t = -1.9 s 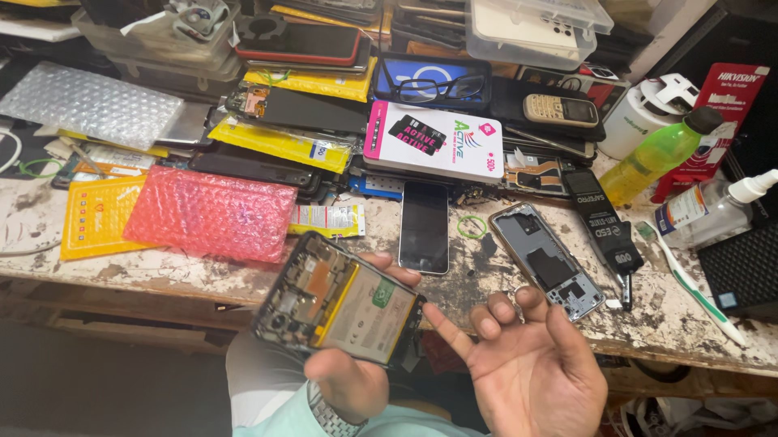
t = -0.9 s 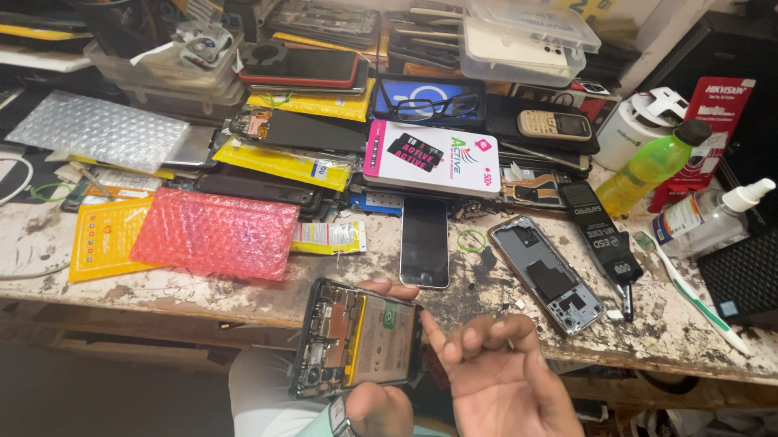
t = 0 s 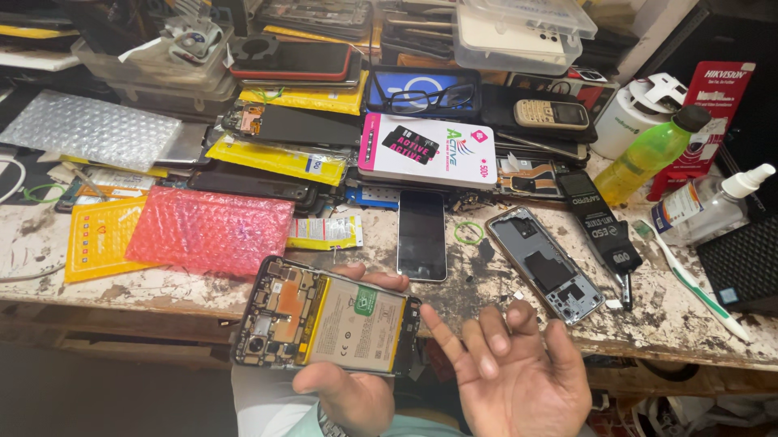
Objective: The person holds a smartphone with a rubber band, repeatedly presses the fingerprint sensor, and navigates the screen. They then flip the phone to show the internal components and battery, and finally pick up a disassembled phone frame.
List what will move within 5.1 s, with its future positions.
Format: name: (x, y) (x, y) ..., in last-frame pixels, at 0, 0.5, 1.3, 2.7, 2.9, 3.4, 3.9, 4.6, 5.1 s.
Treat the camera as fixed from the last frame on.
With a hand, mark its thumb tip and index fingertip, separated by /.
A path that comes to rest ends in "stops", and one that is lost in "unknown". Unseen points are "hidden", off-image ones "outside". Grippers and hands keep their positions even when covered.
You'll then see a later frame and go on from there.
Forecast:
opened smartphone frame with battery: (327, 319) (331, 326) (331, 309) (394, 303) (401, 308) (441, 369) (458, 372) stops
left hand: (290, 385)/(348, 268) (303, 394)/(358, 273) (286, 359)/(363, 268) (403, 291)/(404, 255) (411, 297)/(413, 261) (460, 387)/(456, 331) (470, 410)/(468, 348) (471, 429)/(471, 363) (465, 432)/(471, 359)
right hand: (560, 322)/(517, 322) (550, 348)/(499, 341) (473, 320)/(476, 297) (415, 387)/(424, 333) (425, 391)/(435, 335) (490, 314)/(478, 298) (497, 324)/(487, 317) (486, 350)/(493, 330) (478, 351)/(472, 325)

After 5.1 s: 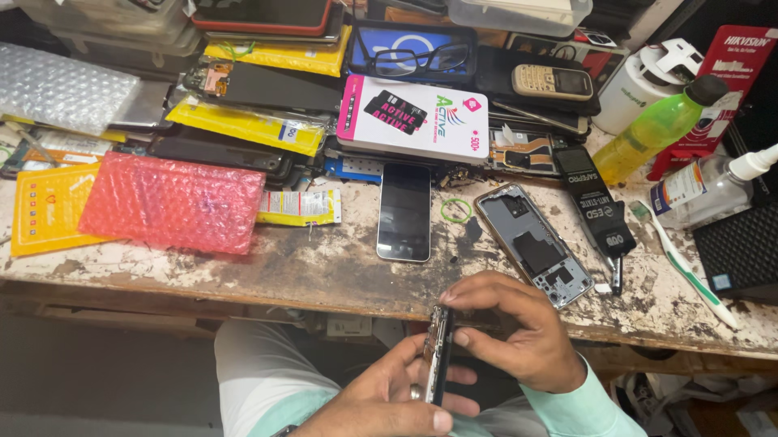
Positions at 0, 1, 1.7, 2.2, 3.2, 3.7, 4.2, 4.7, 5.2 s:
opened smartphone frame with battery: (434, 362) (430, 347) (523, 191) (448, 199) (425, 191) (316, 231) (262, 295) (276, 308) (211, 362)
black phone display panel: (445, 361) (454, 353) (463, 260) (469, 202) (495, 208) (518, 188) (414, 126) (400, 108) (170, 158)
left hand: (440, 419)/(451, 339) (455, 394)/(462, 306) (541, 255)/(500, 112) (471, 215)/(459, 136) (444, 204)/(445, 144) (281, 200)/(367, 179) (220, 268)/(308, 223) (240, 294)/(321, 241) (160, 383)/(247, 268)
right hand: (458, 335)/(452, 308) (480, 303)/(481, 252) (531, 258)/(512, 214) (473, 254)/(455, 214) (479, 254)/(477, 201) (488, 241)/(496, 192) (458, 150)/(443, 119) (423, 125)/(408, 93) (175, 157)/(156, 119)

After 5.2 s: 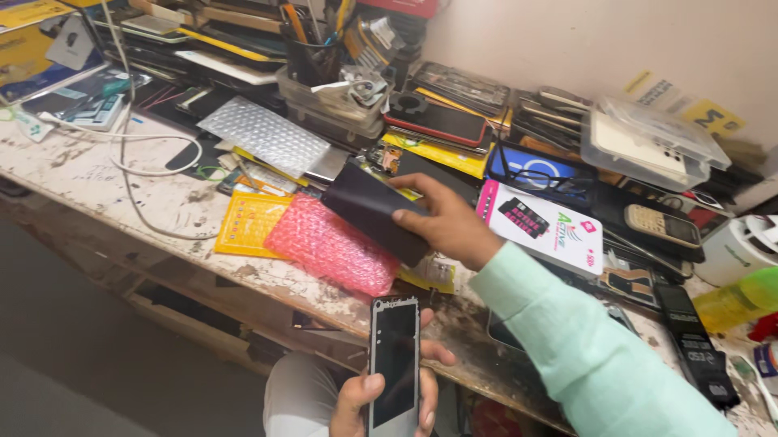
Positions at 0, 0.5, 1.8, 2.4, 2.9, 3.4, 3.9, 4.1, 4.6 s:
opened smartphone frame with battery: (394, 374) (356, 364) (325, 346) (351, 337) (502, 314) (529, 328) (536, 344) stops
black phone display panel: (377, 214) (333, 229) (471, 67) (467, 96) (510, 140) stops
pink bubble wrap pouch: (331, 246) (331, 246) (444, 76) (440, 98) (462, 133) stops
left hand: (373, 374)/(422, 310) (330, 365)/(379, 302) (308, 372)/(343, 303) (331, 342)/(375, 289) (477, 285)/(533, 275) (490, 281)/(563, 294) (499, 297)/(568, 307) (503, 294)/(575, 315) (505, 295)/(574, 304)
right hand: (395, 216)/(388, 188) (360, 242)/(348, 218) (504, 104)/(497, 72) (473, 139)/(485, 97) (624, 311)/(643, 279) (561, 436)/(575, 417) (558, 427)/(569, 409) (561, 423)/(572, 408) (571, 416)/(583, 409)

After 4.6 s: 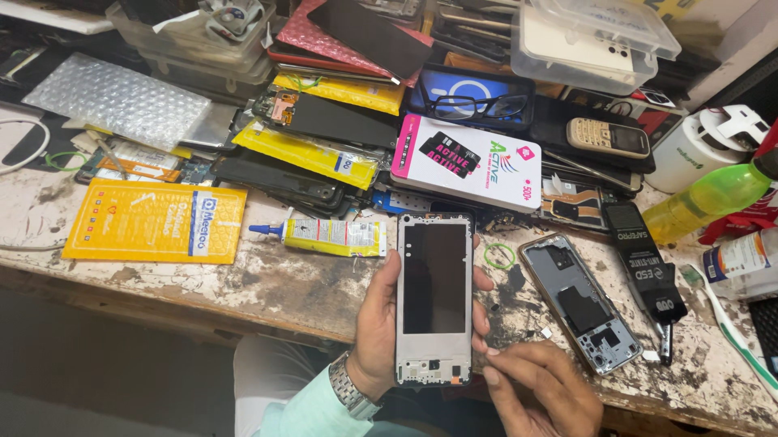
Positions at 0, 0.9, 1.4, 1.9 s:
right hand: (487, 362)/(497, 354) (476, 377)/(487, 361) (471, 383)/(480, 360) (472, 383)/(480, 364)

